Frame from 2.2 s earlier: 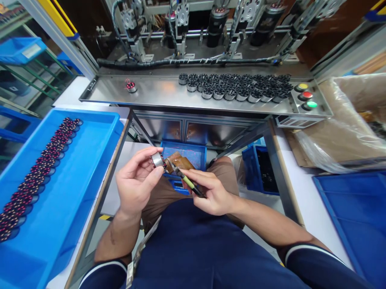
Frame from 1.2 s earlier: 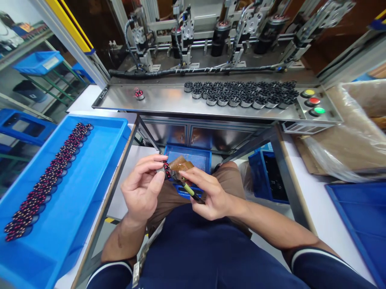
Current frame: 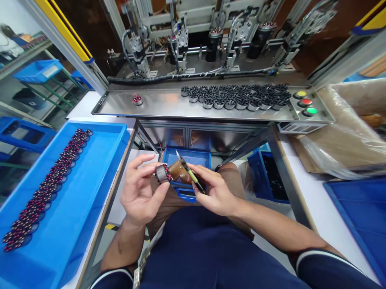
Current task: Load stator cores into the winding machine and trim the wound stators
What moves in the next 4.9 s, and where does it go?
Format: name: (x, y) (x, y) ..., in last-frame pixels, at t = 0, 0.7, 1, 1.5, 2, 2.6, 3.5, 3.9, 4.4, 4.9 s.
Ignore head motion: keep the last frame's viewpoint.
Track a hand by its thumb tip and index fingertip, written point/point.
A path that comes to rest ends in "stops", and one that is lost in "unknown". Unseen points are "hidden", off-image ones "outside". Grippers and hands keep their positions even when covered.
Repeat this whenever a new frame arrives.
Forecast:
wound stator with red coils: (163, 173) (165, 173) (166, 174) (168, 176) (168, 176) (162, 173) (152, 173) (149, 171) stops
green and black cutting pliers: (191, 174) (206, 195) (198, 196) (195, 194) (195, 195) (201, 181) (204, 186) (200, 186) stops
left hand: (167, 181)/(155, 165) (169, 179)/(156, 163) (167, 181)/(146, 168) (168, 183)/(146, 167) (168, 184)/(147, 167) (166, 181)/(141, 159) (146, 177)/(148, 154) (159, 175)/(131, 158) (159, 174)/(132, 157) (160, 174)/(135, 158)
right hand: (195, 187)/(183, 164) (216, 219)/(191, 181) (213, 221)/(185, 183) (209, 221)/(184, 182) (210, 221)/(184, 183) (207, 204)/(193, 171) (211, 204)/(198, 178) (208, 205)/(196, 182) stops

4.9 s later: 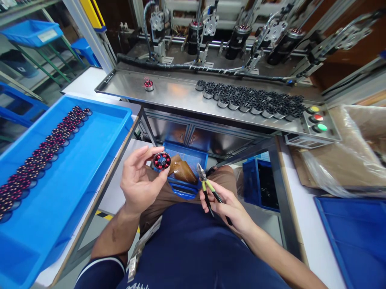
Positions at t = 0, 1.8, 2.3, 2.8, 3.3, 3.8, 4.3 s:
wound stator with red coils: (162, 161) (30, 214) hidden hidden hidden (8, 227) (8, 227)
green and black cutting pliers: (207, 185) (174, 85) (167, 82) (171, 86) (168, 88) (173, 87) (173, 87)
wound stator with red coils: (148, 84) (148, 84) (148, 84) (148, 84) (145, 83) (154, 140) (188, 169)
left hand: (169, 167)/(149, 145) (22, 221)/(27, 219) unknown
right hand: (211, 206)/(199, 181) (166, 95)/(176, 81) (170, 94)/(172, 81) (167, 94)/(172, 88) (167, 92)/(170, 88) (172, 132)/(172, 138) (227, 196)/(220, 192)

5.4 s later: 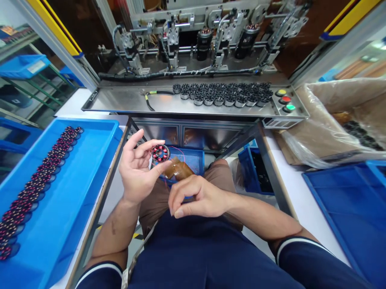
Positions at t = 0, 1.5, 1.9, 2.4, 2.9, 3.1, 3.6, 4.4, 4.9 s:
wound stator with red coils: (160, 153) (171, 164) (171, 164) (170, 169) (168, 169) (168, 170) (162, 166) (162, 169) (164, 170)
left hand: (172, 162)/(144, 130) (177, 173)/(170, 154) (183, 169)/(172, 152) (178, 172)/(169, 158) (179, 172)/(169, 156) (179, 172)/(169, 157) (175, 170)/(162, 153) (171, 171)/(165, 154) (171, 173)/(162, 156)
right hand: (178, 216)/(180, 211) (181, 162)/(187, 166) (182, 162)/(187, 167) (179, 164)/(184, 169) (178, 169)/(182, 156) (178, 156)/(181, 161) (177, 164)/(181, 168) (181, 164)/(180, 163) (174, 173)/(177, 178)

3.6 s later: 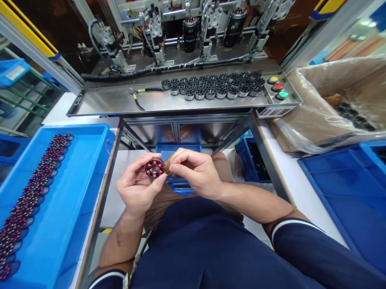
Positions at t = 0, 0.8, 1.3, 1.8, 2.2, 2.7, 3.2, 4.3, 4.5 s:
wound stator with red coils: (155, 169) (153, 172) (154, 173) (158, 176) (160, 177) (159, 176) (160, 171) (164, 174) (166, 172)
left hand: (167, 172)/(152, 156) (164, 174)/(154, 157) (164, 176)/(152, 160) (166, 185)/(159, 163) (167, 186)/(166, 163) (175, 182)/(155, 164) (173, 186)/(156, 154) (143, 186)/(159, 160) (160, 176)/(170, 169)
right hand: (167, 168)/(173, 170) (173, 167)/(171, 166) (167, 176)/(169, 181) (169, 192)/(159, 175) (169, 186)/(168, 184) (173, 179)/(167, 179) (172, 168)/(171, 175) (175, 167)/(175, 172) (175, 169)/(176, 174)

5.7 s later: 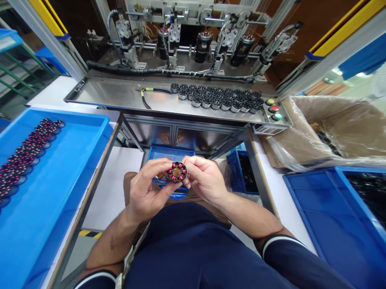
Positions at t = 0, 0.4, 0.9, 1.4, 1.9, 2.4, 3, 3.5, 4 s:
wound stator with red coils: (177, 172) (177, 175) (177, 175) (178, 173) (182, 178) (184, 180) (179, 173) (181, 182) (182, 221)
left hand: (178, 183)/(172, 164) (178, 182)/(174, 169) (174, 182)/(172, 173) (171, 182)/(173, 178) (179, 176)/(185, 172) (180, 182)/(184, 170) (176, 195)/(165, 167) (179, 188)/(186, 173) (155, 211)/(181, 196)
right hand: (186, 162)/(185, 173) (185, 163)/(186, 173) (184, 163)/(186, 173) (185, 161)/(186, 170) (192, 181)/(190, 181) (190, 186)/(188, 177) (192, 166)/(192, 174) (195, 180)/(197, 187) (194, 212)/(193, 231)

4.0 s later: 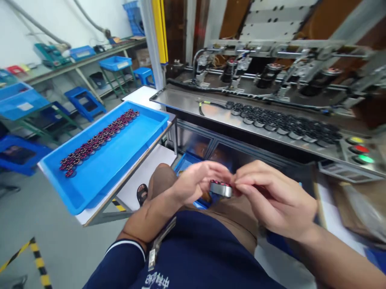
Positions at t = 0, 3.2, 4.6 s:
wound stator with red coils: (221, 189) (182, 187) (263, 172)
left hand: (207, 168)/(221, 177) (182, 198)/(181, 175) (260, 189)/(262, 175)
right hand: (236, 182)/(234, 189) (199, 180)/(199, 184) (289, 176)/(250, 178)

